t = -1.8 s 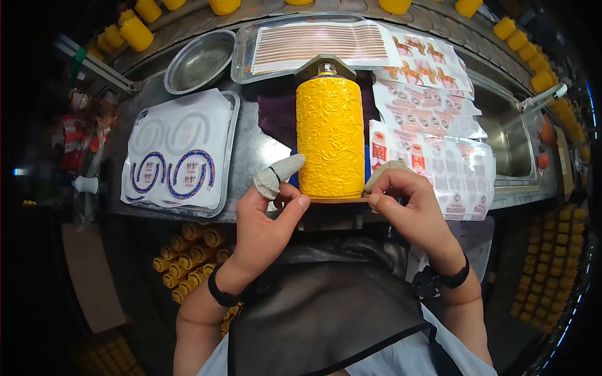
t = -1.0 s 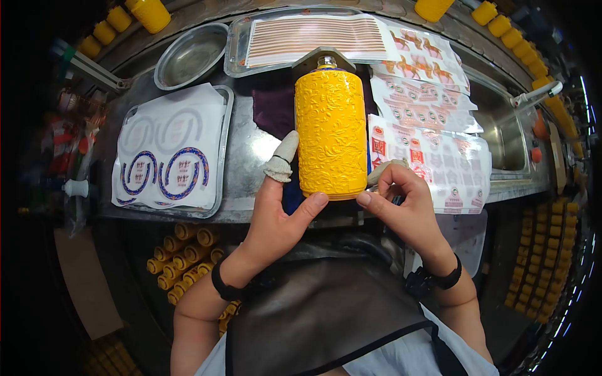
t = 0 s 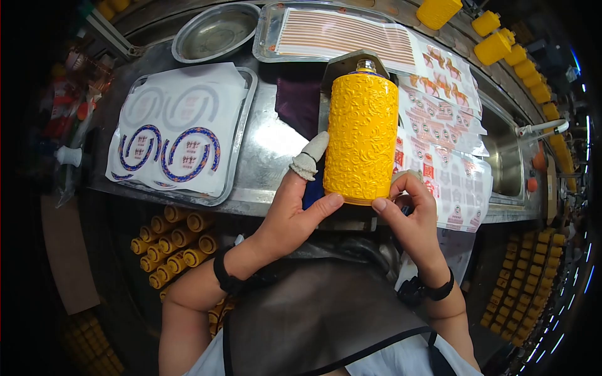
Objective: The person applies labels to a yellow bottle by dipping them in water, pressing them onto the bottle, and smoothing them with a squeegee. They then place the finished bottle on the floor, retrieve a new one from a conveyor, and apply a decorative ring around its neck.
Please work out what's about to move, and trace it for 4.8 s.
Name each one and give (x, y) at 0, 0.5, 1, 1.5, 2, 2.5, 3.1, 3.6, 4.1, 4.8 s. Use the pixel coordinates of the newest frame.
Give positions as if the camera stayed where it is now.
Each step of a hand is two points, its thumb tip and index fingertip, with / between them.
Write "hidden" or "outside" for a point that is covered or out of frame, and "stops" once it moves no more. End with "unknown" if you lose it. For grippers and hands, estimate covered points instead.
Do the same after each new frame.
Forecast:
thin gold strip decal: (357, 200) (363, 201) (362, 203) (368, 203) (373, 203) stops
left hand: (339, 199)/(323, 139) (335, 230)/(331, 183) (328, 223)/(331, 201) (371, 218)/(369, 216) (337, 200)/(350, 188) (365, 205)/(367, 203) (362, 200)/(367, 196) (354, 209)/(356, 198) (346, 205)/(353, 195) (353, 204)/(358, 192)
right hand: (373, 202)/(393, 202) (372, 202)/(393, 202) (383, 203)/(396, 201) (393, 203)/(396, 202) (400, 209)/(402, 210) (395, 205)/(397, 206) stops

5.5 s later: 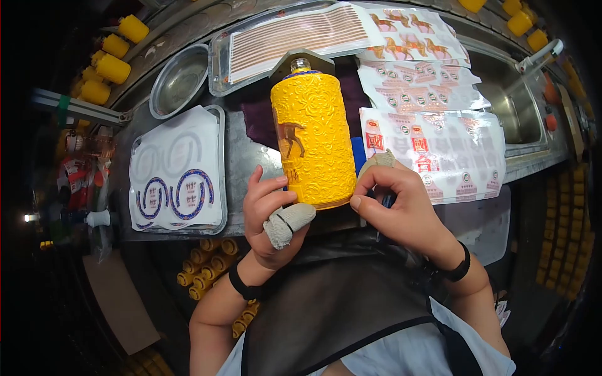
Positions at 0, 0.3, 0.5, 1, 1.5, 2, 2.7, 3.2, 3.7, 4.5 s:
dark blue squeegee: (387, 200) (374, 204) (378, 202) (375, 214) (362, 208) hidden hidden hidden (455, 178) (445, 168)
left hand: (313, 209)/(304, 201) (314, 210)/(309, 205) (319, 213)/(310, 214) (322, 205)/(303, 188) (308, 211)/(307, 204) (334, 217)/(335, 195) (312, 201)/(279, 158) (330, 198)/(307, 147) (311, 204)/(294, 155) (312, 199)/(293, 153)
right hand: (353, 205)/(364, 201) (337, 206)/(359, 190) (343, 204)/(360, 191) (346, 213)/(355, 194) (330, 205)/(349, 185) (385, 198)/(380, 185) (376, 203)/(364, 197) (378, 219)/(373, 205) (439, 150)/(438, 138) (428, 143)/(428, 131)

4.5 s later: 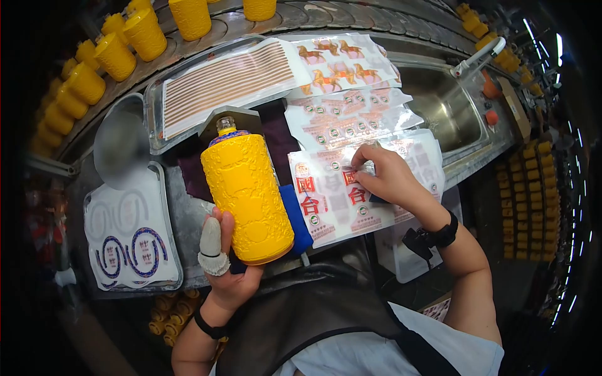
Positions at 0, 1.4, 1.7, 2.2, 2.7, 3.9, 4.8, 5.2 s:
yellow embossed bottle: (247, 197) (248, 197) (249, 196) (256, 197) (249, 199) (235, 199) (237, 199) (232, 200)
red Chinese character label: (354, 185) (372, 167) (438, 122) (454, 92) (452, 91) (234, 189) stops
dark blue squeegee: (378, 197) (413, 180) (461, 143) (461, 110) (461, 122) (285, 175) hidden hidden
left hand: (254, 251)/(229, 217) (258, 252)/(226, 218) (261, 250)/(225, 217) (260, 251)/(230, 221) (265, 257)/(222, 220) (232, 208)/(200, 166) (227, 213)/(198, 171) (231, 215)/(201, 170)
right hand: (358, 177)/(357, 165) (386, 151)/(387, 148) (450, 116)/(450, 116) (462, 89)/(462, 90) (458, 92)/(459, 92) (236, 139)/(240, 126) (263, 202)/(266, 155) (249, 208)/(225, 162)

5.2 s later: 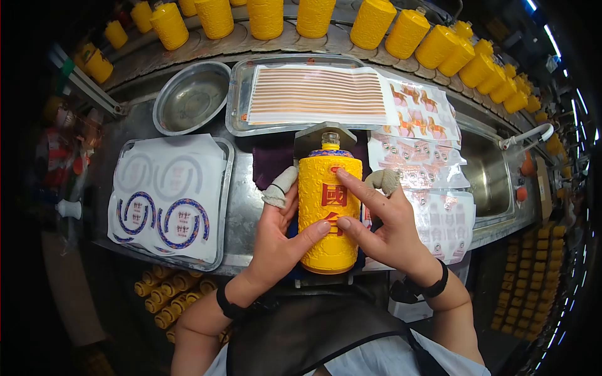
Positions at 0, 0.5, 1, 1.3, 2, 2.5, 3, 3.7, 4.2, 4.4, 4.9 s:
right hand: (343, 223)/(340, 177) (343, 223)/(340, 177) (353, 204)/(361, 162) (343, 198)/(359, 163) (339, 195)/(358, 161) (350, 187)/(359, 159) (342, 196)/(358, 162) (361, 200)/(362, 162) (353, 215)/(362, 165) (353, 215)/(365, 163) (357, 210)/(362, 165)

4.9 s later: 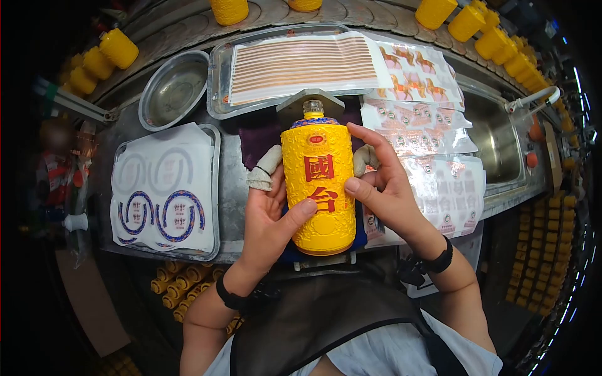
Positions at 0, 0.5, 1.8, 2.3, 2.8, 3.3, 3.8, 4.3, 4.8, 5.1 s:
yellow embossed bottle: (319, 186) (317, 187) (315, 186) (316, 186) (316, 187) (315, 187) (306, 182) (308, 183) (312, 187) (310, 187)
dark blue squeegee: hidden hidden (360, 179) (363, 194) (365, 194) (383, 165) (333, 190) (351, 116) (323, 167) (336, 197)
left hand: (313, 202)/(285, 149) (297, 196)/(276, 152) unknown
right hand: (347, 183)/(350, 132) (344, 186)/(351, 134) (320, 159)/(339, 125) (320, 148)/(338, 125) (319, 146)/(338, 124) (361, 117)/(359, 114) (332, 189)/(325, 165) (339, 129)/(330, 106) (330, 190)/(307, 174) (338, 227)/(319, 217)

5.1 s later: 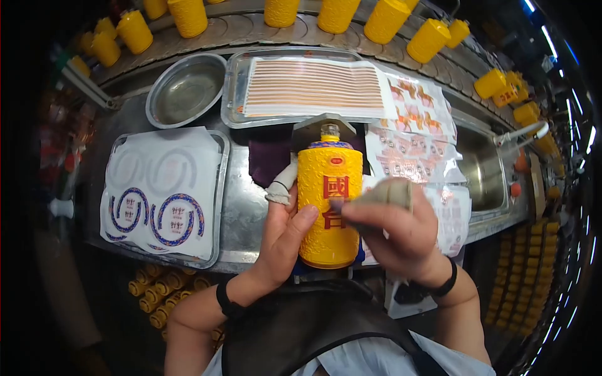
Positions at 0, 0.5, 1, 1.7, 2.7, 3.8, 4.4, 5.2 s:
yellow embossed bottle: (329, 204) (332, 203) (342, 203) (333, 203) (332, 204) (333, 205) (334, 206) (346, 204)
dark blue squeegee: (356, 214) (384, 212) (387, 205) (383, 229) hidden hidden (389, 216) (437, 236)
left hand: (316, 209)/(304, 162) (329, 216)/(304, 166) (337, 223)/(327, 179) (330, 251)/(333, 219) (310, 207)/(317, 180) (293, 188)/(296, 153) (317, 249)/(322, 216) (305, 243)/(299, 201)
right hand: (353, 241)/(343, 230) (384, 202)/(394, 194) (389, 195)/(389, 187) (356, 230)/(366, 207) (351, 223)/(363, 207) (360, 201)/(359, 189) (384, 210)/(394, 196) (440, 213)/(438, 208)

